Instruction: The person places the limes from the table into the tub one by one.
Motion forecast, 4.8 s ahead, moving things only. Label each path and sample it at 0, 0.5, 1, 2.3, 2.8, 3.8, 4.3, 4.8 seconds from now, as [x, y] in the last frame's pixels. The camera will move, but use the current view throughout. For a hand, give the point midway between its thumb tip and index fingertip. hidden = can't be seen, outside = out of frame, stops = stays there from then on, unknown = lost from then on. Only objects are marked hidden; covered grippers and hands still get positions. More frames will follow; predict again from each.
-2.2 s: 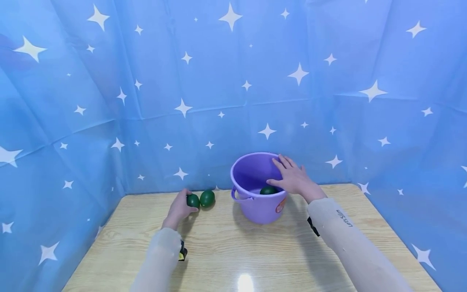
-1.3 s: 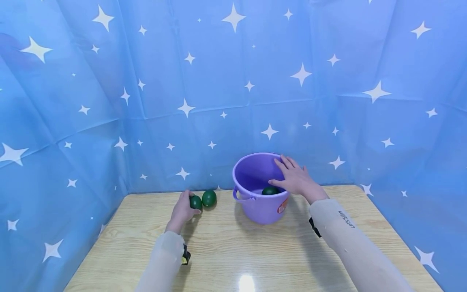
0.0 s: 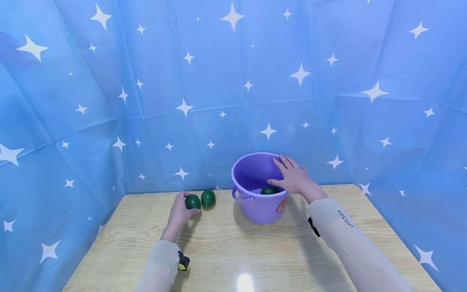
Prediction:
dark green lime: [193, 203] [193, 201] [195, 200] [196, 197] [197, 197] [200, 196] stops
left hand: [199, 202] [200, 201] [201, 199] [203, 196] [204, 196] [206, 195] stops

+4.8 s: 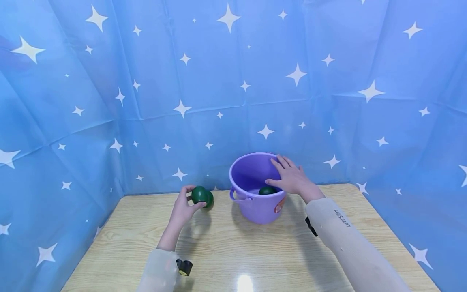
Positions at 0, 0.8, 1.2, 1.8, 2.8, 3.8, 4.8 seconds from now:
dark green lime: [199, 195] [200, 193] [201, 193] [202, 193] [205, 192] [207, 190] [210, 188]
left hand: [206, 195] [207, 194] [207, 192] [208, 192] [210, 191] [213, 190] [215, 187]

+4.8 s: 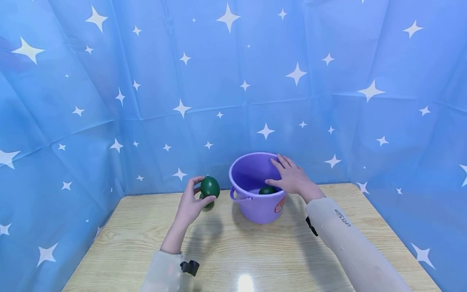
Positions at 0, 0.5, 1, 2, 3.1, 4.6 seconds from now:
dark green lime: [210, 187] [211, 187] [212, 186] [215, 185] [218, 184] [227, 179]
left hand: [215, 187] [216, 187] [217, 186] [220, 184] [224, 184] [233, 179]

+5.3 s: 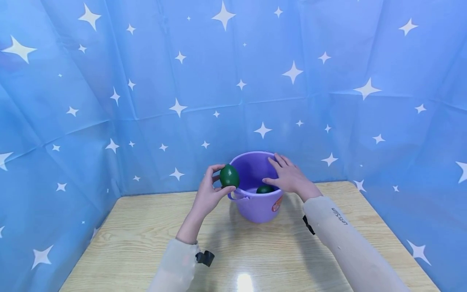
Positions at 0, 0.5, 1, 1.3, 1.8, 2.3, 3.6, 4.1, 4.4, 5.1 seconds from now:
dark green lime: [229, 177] [233, 176] [235, 176] [236, 176] [236, 176] [249, 188] stops

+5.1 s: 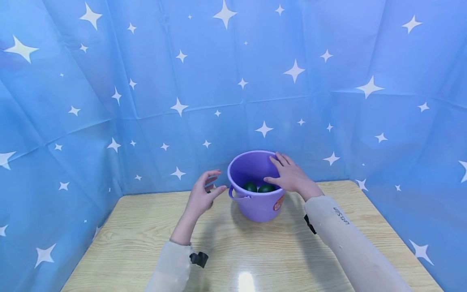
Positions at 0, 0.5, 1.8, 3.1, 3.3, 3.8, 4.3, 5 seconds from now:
left hand: [229, 179] [227, 180] [221, 184] [216, 191] [215, 191] [213, 193] [213, 195] [217, 198]

